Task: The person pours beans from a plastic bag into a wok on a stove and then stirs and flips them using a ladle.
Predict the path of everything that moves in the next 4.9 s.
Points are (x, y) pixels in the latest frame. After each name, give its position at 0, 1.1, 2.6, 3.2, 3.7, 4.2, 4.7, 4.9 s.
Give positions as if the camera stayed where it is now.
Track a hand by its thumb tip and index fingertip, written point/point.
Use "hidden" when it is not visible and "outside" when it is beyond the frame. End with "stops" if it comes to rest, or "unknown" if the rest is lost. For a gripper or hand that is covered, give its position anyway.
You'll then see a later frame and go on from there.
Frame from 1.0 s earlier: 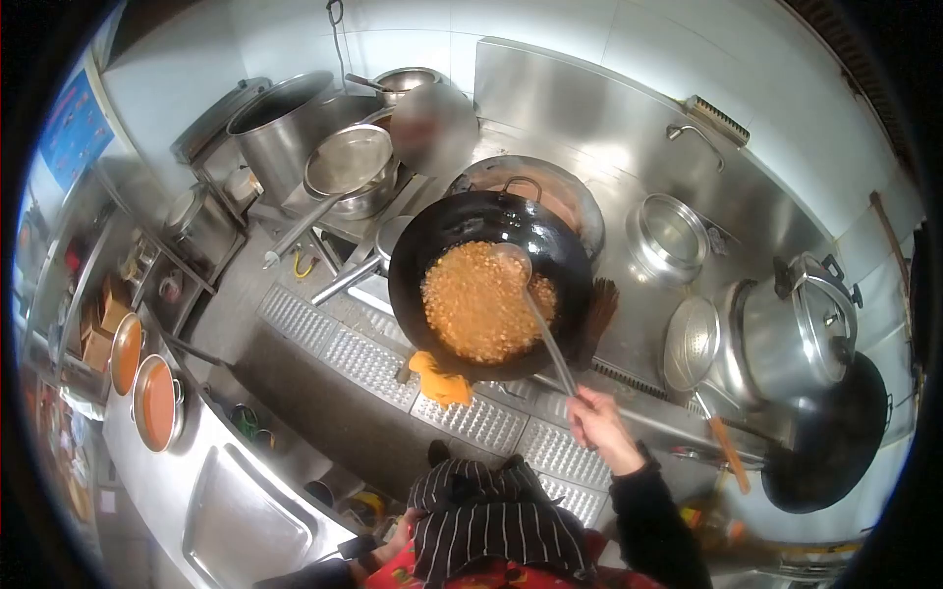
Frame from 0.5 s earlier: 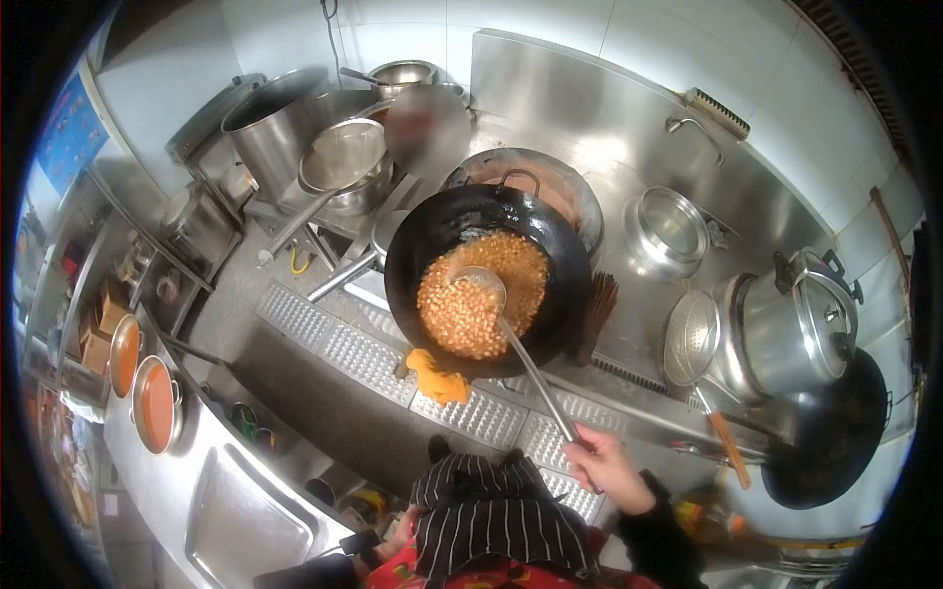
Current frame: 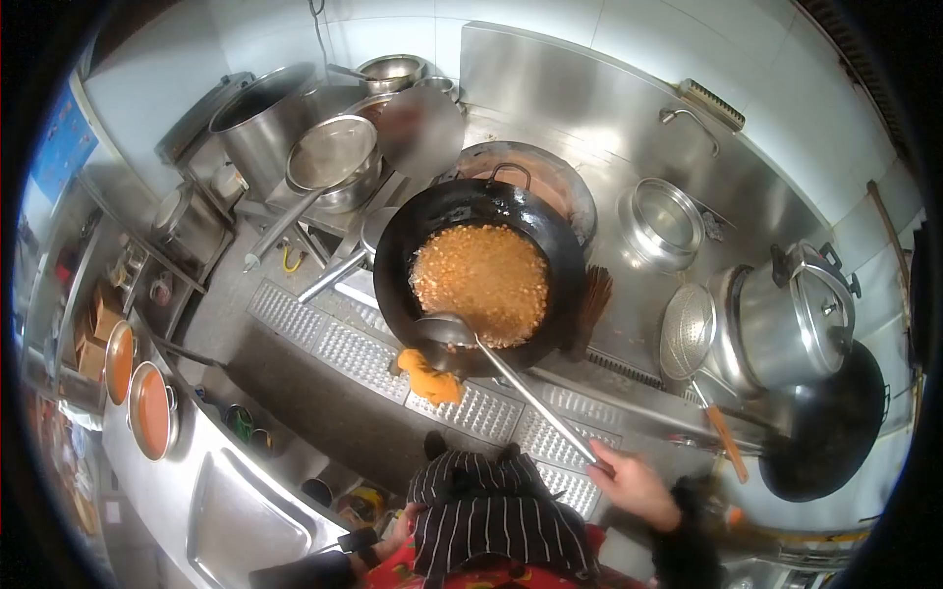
long-handled metal ladle: (504, 370) (529, 296) (529, 310) (556, 303) (498, 349) (488, 358) (501, 345) (501, 357)
right hand: (593, 470)/(595, 440) (570, 387)/(571, 369) (591, 407)/(597, 381) (584, 397)/(594, 376) (541, 430)/(541, 433) (543, 449)/(542, 450) (561, 465)/(563, 436) (581, 473)/(587, 443)

